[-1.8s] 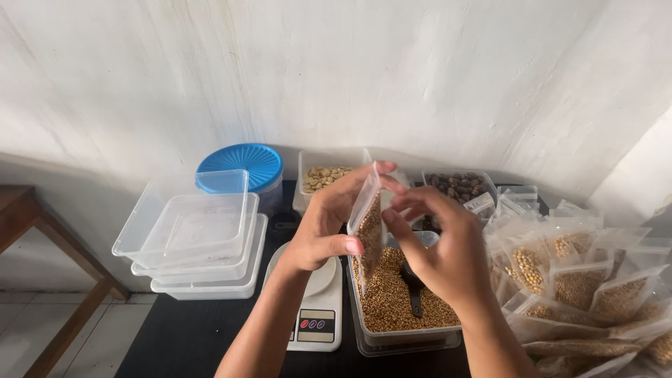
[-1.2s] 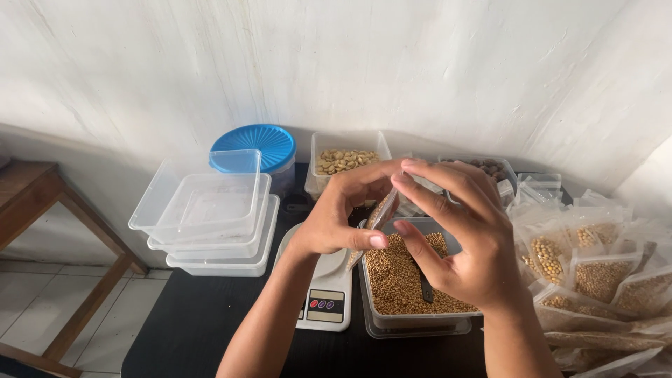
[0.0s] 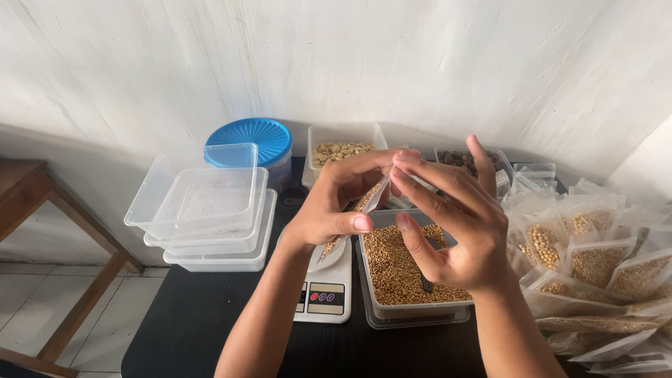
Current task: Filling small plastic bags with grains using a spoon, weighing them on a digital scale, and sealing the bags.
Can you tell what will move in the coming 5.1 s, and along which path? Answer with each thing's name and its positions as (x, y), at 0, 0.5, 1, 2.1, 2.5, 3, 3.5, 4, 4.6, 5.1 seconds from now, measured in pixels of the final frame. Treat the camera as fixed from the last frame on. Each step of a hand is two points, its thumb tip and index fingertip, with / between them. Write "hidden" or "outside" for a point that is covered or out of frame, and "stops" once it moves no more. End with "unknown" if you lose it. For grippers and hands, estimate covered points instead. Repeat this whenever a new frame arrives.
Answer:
small clear zip bag of grains: (366, 204) (367, 202) (375, 212) (374, 211) (380, 210) (374, 208) (376, 207) (377, 204) (376, 202) (379, 208)
left hand: (369, 223)/(409, 154) (372, 223)/(406, 155) (394, 242)/(416, 178) (401, 255)/(403, 164) (412, 252)/(406, 161) (410, 248)/(403, 159) (408, 249)/(406, 163) (414, 237)/(406, 164) (411, 240)/(401, 156) (403, 249)/(410, 167)
right hand: (402, 208)/(395, 178) (398, 210)/(398, 183) (400, 207)/(409, 206) (403, 201)/(393, 212) (413, 194)/(401, 212) (414, 194)/(393, 215) (398, 207)/(398, 213) (407, 197)/(406, 210) (412, 195)/(404, 207) (403, 196)/(393, 210)

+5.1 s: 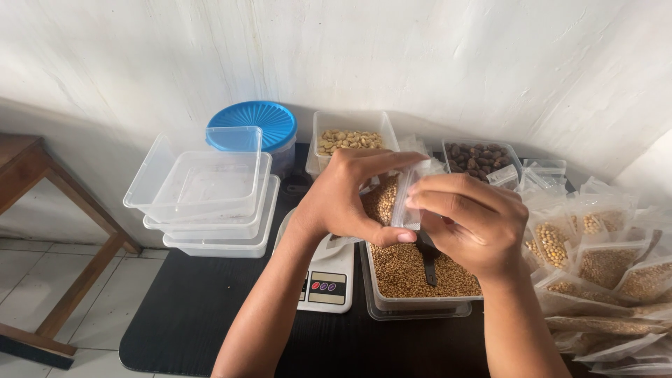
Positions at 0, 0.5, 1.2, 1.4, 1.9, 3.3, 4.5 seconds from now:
small clear zip bag of grains: (390, 201) (388, 201) (389, 194) (386, 198) (392, 195) (397, 204) (387, 229)
left hand: (414, 245)/(424, 159) (401, 234)/(426, 168) (408, 224)/(427, 163) (409, 214)/(441, 167) (410, 214)/(445, 163) (432, 231)/(434, 154) (398, 261)/(414, 213)
right hand: (416, 189)/(405, 204) (409, 193)/(404, 202) (410, 188)/(401, 195) (405, 193)/(406, 196) (407, 194)/(403, 198) (412, 191)/(411, 199) (425, 223)/(412, 230)

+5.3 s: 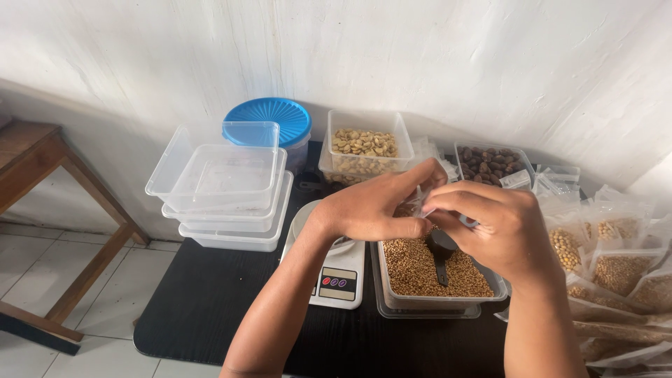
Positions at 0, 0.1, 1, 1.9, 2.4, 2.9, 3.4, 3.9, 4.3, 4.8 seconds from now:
small clear zip bag of grains: (410, 207) (408, 204) (406, 204) (450, 287) (472, 308) (437, 231) (417, 195) (412, 201) (415, 152) (420, 204)
left hand: (424, 228)/(433, 201) (423, 225)/(428, 199) (423, 214)/(443, 187) (439, 234)/(439, 220) (456, 270)/(457, 257) (428, 195)/(435, 183) (419, 175)/(422, 175) (423, 197)/(431, 193) (445, 182)/(421, 169) (429, 180)/(406, 204)
right hand: (425, 212)/(429, 209) (426, 207)/(427, 203) (424, 197)/(410, 198) (446, 232)/(442, 232) (479, 268)/(473, 271) (476, 195)/(450, 206) (430, 181)/(420, 182) (420, 185)/(423, 189) (429, 171)/(421, 183) (429, 189)/(422, 208)

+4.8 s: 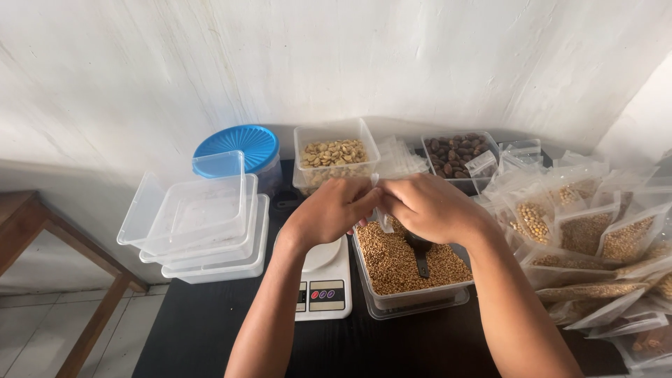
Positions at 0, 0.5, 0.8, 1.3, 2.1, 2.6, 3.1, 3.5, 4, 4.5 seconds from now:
small clear zip bag of grains: (381, 210) (392, 211) (385, 214) (378, 213) (371, 207) (369, 219) (374, 190) (369, 187) (330, 226) (336, 227)
left hand: (384, 186)/(370, 212) (384, 181)/(370, 207) (387, 179)/(374, 210) (386, 179)/(380, 209) (373, 178)/(361, 198) (369, 200)/(353, 206) (393, 221)/(382, 144) (379, 214)/(380, 143) (355, 236)/(328, 185) (360, 233)/(329, 188)
right hand: (386, 195)/(385, 213) (376, 188)/(404, 218) (380, 185)/(400, 213) (368, 193)/(381, 209) (369, 182)/(382, 200) (375, 204)/(383, 211) (391, 174)/(403, 169) (387, 169)/(401, 167) (396, 228)/(385, 225) (421, 257)/(409, 251)

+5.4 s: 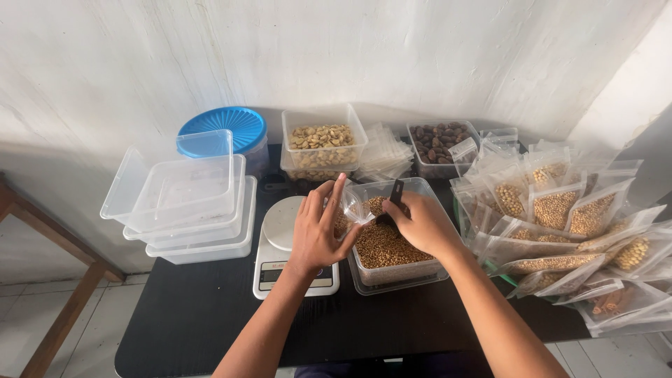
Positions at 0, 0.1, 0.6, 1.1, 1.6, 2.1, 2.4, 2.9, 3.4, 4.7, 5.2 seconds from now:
small clear zip bag of grains: (348, 213) (343, 211) (334, 156) (343, 190) (345, 198) (353, 207) (354, 213) (365, 210) (371, 210) stops
black measuring scoop: (392, 205) (387, 208) (388, 203) (394, 202) (410, 190) (412, 195) (406, 196) (404, 188) (402, 187) (395, 190) (407, 178)
left hand: (365, 222)/(343, 174) (360, 220)/(340, 173) (330, 159)/(334, 124) (363, 208)/(354, 170) (372, 211)/(363, 177) (380, 215)/(373, 182) (382, 220)/(376, 185) (391, 219)/(381, 183) (391, 221)/(380, 184) (393, 220)/(383, 186) (395, 218)/(381, 182)
right hand: (384, 200)/(388, 210) (380, 205)/(386, 211) (380, 205)/(378, 205) (386, 204)/(388, 204) (403, 182)/(405, 191) (418, 181)/(411, 194) (417, 172)/(411, 184) (417, 167)/(414, 175) (410, 170)/(412, 171) (395, 177)/(398, 179) (427, 158)/(414, 166)

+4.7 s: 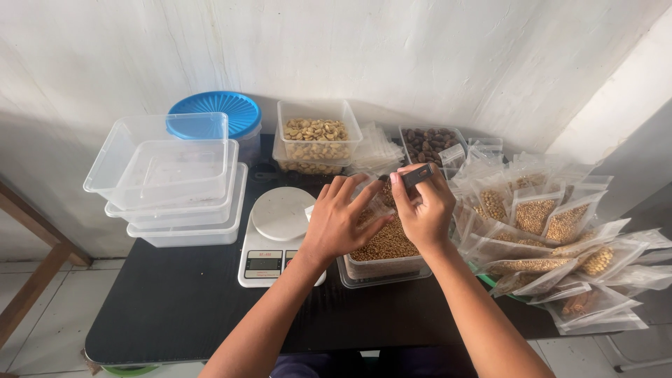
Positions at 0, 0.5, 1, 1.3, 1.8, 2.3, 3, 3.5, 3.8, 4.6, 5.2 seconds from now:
small clear zip bag of grains: (368, 208) (365, 210) (337, 185) (318, 190) (322, 190) (358, 218) (364, 222) (372, 228) (375, 229) (367, 225) (370, 229)
black measuring scoop: (397, 185) (407, 176) (398, 192) (384, 207) (382, 218) (388, 230) (388, 230) hidden hidden hidden hidden
left hand: (387, 217)/(380, 183) (390, 214)/(379, 178) (354, 189)/(348, 155) (303, 166)/(318, 140) (286, 159)/(312, 157) (335, 178)/(353, 194) (354, 187)/(349, 204) (365, 192)/(368, 197) (369, 194)/(372, 200) (365, 194)/(364, 198) (369, 196)/(364, 201)
right hand: (394, 174)/(396, 177) (425, 159)/(411, 166) (407, 178)/(423, 172) (384, 194)/(385, 183) (387, 195)/(384, 194) (377, 186)/(372, 200) (381, 186)/(376, 200) (381, 197)/(376, 199) (382, 197)/(380, 201) (370, 198)/(370, 199) (387, 196)/(389, 212)

